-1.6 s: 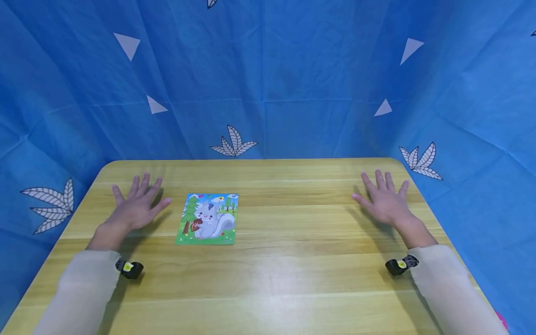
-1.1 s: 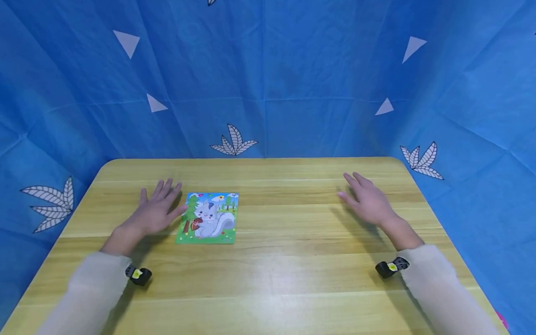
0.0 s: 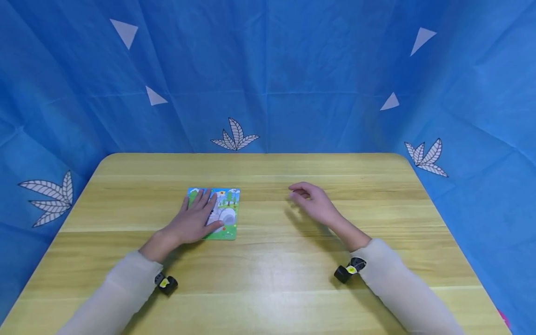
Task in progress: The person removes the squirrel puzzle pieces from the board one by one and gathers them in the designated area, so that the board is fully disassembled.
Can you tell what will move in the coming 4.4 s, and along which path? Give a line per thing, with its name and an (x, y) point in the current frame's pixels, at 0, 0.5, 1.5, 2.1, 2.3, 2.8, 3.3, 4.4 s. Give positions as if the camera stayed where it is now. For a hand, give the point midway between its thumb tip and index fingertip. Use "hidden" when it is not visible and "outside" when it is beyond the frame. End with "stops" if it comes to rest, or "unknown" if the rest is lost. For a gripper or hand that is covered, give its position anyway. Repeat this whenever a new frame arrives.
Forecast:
squirrel puzzle board: (212, 214) (216, 215) (224, 217) stops
corner puzzle piece with small trees and fence: (229, 198) (229, 198) (229, 198) (240, 199) (239, 199) (239, 198) (239, 197) (253, 196)
right hand: (291, 191) (271, 193) (246, 194) (245, 197) (245, 197) (246, 196) (245, 193) (258, 188)

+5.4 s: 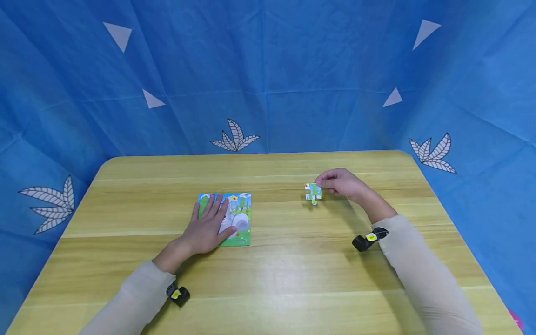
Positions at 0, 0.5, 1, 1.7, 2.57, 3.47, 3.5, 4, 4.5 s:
corner puzzle piece with small trees and fence: (313, 192) (334, 193) (341, 193) stops
right hand: (318, 182) (337, 184) (345, 185) (344, 185) (318, 183) (263, 193) (261, 193) (242, 199) (240, 202)

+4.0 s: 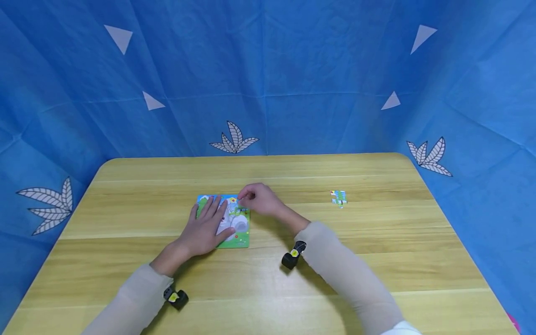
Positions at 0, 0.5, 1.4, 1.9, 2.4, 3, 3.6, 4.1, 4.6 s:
blue puzzle piece with sky and squirrel ear: hidden (223, 205) (223, 205) (223, 205) (223, 205) (222, 203) (224, 199) (236, 196) (260, 192)
left hand: (232, 213) (222, 210) (217, 208) stops
right hand: (241, 201) (239, 204) (236, 205) (235, 205) (235, 204) (234, 203) (236, 199) (248, 195) (272, 191)

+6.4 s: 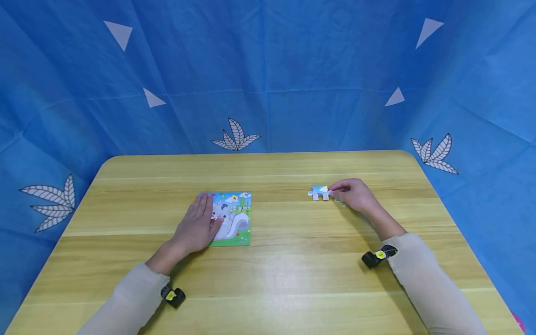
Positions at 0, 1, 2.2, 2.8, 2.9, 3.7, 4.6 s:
left hand: (219, 207) (219, 207) (218, 206) (207, 209) (207, 210) unknown
right hand: (331, 192) (301, 178) (231, 198) (220, 202) (220, 203) (217, 207) (217, 207)

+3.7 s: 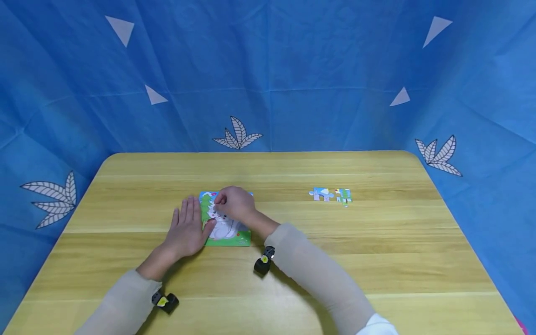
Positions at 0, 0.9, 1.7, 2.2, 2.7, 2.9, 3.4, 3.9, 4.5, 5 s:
corner puzzle piece with large green tree: (209, 202) (209, 202) (209, 202) (209, 202) (209, 202) (209, 201) (208, 200) (209, 198) (225, 193) (263, 186)
right hand: (219, 206) (218, 206) (218, 206) (218, 205) (218, 206) (218, 206) (217, 201) (216, 196) (233, 189) (271, 182)

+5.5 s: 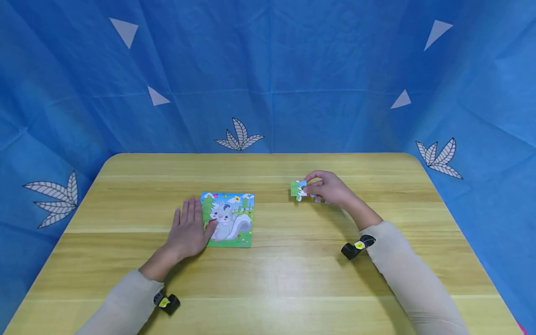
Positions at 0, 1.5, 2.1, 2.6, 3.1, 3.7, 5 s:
left hand: (209, 209) (210, 209) (210, 209) (209, 210) (232, 212) (232, 212) unknown
right hand: (305, 185) (269, 195) (247, 212) (247, 214) (247, 213) (246, 215) (247, 211)

